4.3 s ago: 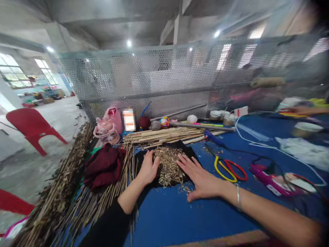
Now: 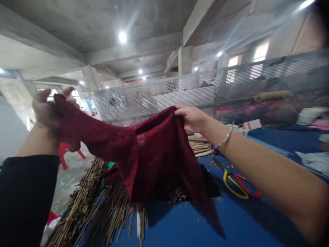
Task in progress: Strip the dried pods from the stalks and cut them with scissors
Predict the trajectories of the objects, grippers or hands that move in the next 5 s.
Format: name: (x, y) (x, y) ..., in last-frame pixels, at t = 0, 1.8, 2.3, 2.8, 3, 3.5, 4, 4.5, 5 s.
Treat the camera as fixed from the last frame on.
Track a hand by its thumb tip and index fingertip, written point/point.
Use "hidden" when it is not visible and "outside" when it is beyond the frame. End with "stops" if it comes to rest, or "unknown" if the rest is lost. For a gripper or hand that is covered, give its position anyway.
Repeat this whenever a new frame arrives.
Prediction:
maroon cloth: (147, 154) (148, 132) (153, 153) (148, 143) (162, 174) (147, 190) (137, 193) (137, 193) hidden
black cloth: (198, 187) (198, 187) (198, 187) (198, 187) (198, 187) (198, 187) (198, 187) (198, 187) (191, 179)
pile of dried pods: (179, 195) (179, 195) (179, 195) (179, 195) (179, 195) (179, 195) (179, 195) (179, 195) (181, 177)
left hand: (50, 86)/(75, 91) (102, 116)/(102, 112) (112, 128)/(110, 128) (82, 144)/(84, 132) (98, 206)/(107, 188) (167, 220)/(162, 195) (134, 208)/(148, 198) (132, 210)/(147, 199) unknown
right hand: (173, 116)/(170, 110) (209, 101)/(200, 96) (203, 115)/(200, 116) (231, 130)/(218, 127) (241, 175)/(229, 172) (184, 157)/(175, 154) outside (171, 227)/(169, 235) (199, 166)/(200, 164)

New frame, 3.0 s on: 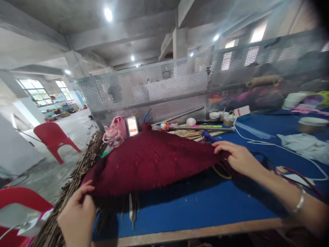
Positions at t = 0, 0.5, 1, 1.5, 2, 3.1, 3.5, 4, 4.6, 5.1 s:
maroon cloth: (152, 161) (136, 177) (122, 179) (122, 180) hidden (130, 181) (137, 187) (138, 179) (134, 181) (133, 180)
black cloth: (173, 169) (173, 169) (173, 169) (173, 169) (180, 164) (198, 168) (209, 168) stops
pile of dried pods: (171, 166) (171, 166) (171, 166) (171, 166) (174, 164) (195, 165) stops
left hand: (88, 196)/(96, 178) (156, 202)/(152, 181) (125, 195)/(139, 185) (124, 196)/(138, 186) unknown
right hand: (226, 157)/(216, 156) (174, 144)/(165, 142) (145, 243)/outside (160, 208)/(158, 215) (189, 152)/(191, 150) (201, 150)/(204, 145) (147, 153)/(153, 154) (164, 139)/(168, 139) (165, 232)/(148, 203) (173, 197)/(165, 181)

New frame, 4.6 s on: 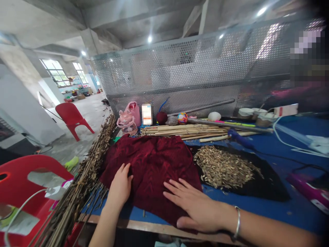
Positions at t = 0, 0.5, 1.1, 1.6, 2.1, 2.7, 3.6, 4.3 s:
black cloth: (236, 173) (236, 173) (229, 170) (224, 170) (225, 170) (236, 175) (229, 171) (161, 167)
pile of dried pods: (225, 167) (225, 167) (223, 168) (224, 168) (223, 168) (231, 172) (236, 176) (159, 172)
left hand: (131, 173)/(131, 164) (153, 172)/(155, 167) (203, 184)/(199, 174) (190, 175)/(196, 174) (178, 164)/(176, 166) (195, 159)/(194, 159) (212, 153)/(210, 156) (152, 162)/(151, 162)
right hand: (181, 230)/(164, 195) (196, 198)/(185, 178) (267, 176)/(277, 170) (264, 184)/(260, 173) (261, 172)/(269, 165) (299, 190)/(290, 171) (278, 160)/(262, 142) (175, 170)/(161, 164)

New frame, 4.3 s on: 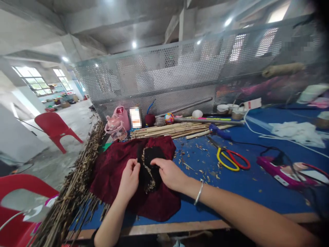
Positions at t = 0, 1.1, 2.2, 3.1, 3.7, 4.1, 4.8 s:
black cloth: (151, 168) (186, 161) (176, 155) (173, 158) (193, 175) (200, 183) (203, 181)
pile of dried pods: (148, 173) (180, 161) (178, 159) (168, 163) (170, 164) (166, 160) (175, 160)
left hand: (141, 164)/(140, 164) (177, 182)/(170, 164) (169, 182)/(174, 173) (182, 187)/(186, 179) (206, 225)/(205, 214) (198, 173)/(194, 163) (197, 158)/(195, 151)
right hand: (162, 169)/(149, 165) (202, 150)/(197, 150) (188, 131)/(191, 134) (170, 130)/(171, 134) (209, 146)/(213, 150) (199, 150)/(201, 145) (210, 142)/(212, 140)

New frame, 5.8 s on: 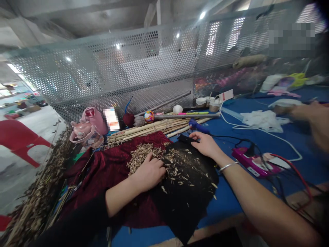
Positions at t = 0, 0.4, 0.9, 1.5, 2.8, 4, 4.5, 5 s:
maroon cloth: (118, 178) (118, 178) (118, 178) (117, 177) (116, 179) (112, 187) stops
black cloth: (184, 188) (184, 187) (184, 187) (182, 182) (189, 179) (187, 176) (189, 177) (191, 182)
pile of dried pods: (145, 162) (144, 162) (144, 161) (147, 174) (147, 174) (139, 169) stops
left hand: (163, 175)/(161, 175) (176, 183)/(175, 173) (160, 165)/(161, 164) (155, 148)/(155, 150) (158, 148)/(161, 143) (190, 236)/(191, 219) (190, 230)/(190, 227) (200, 236)/(200, 236)
right hand: (193, 143)/(190, 139) (192, 143)/(189, 139) (195, 141)/(192, 136) (200, 136)/(196, 131) (206, 135)/(202, 130) (153, 178)/(148, 171) (203, 150)/(208, 146) (199, 150)/(196, 145)

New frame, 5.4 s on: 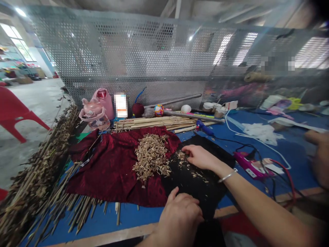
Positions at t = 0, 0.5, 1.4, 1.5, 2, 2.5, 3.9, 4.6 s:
left hand: (202, 220)/(202, 220) (204, 223)/(203, 219) (204, 221)/(202, 220) (204, 221)/(203, 220) (204, 222)/(203, 220) (204, 222)/(204, 220) (204, 223)/(202, 220) (197, 213)/(200, 214)
right hand: (188, 157)/(179, 153) (180, 164)/(170, 163) (182, 159)/(173, 154) (180, 160)/(169, 154) (173, 159)/(167, 151) (191, 170)/(185, 163) (177, 167)/(169, 171) (213, 148)/(214, 148)

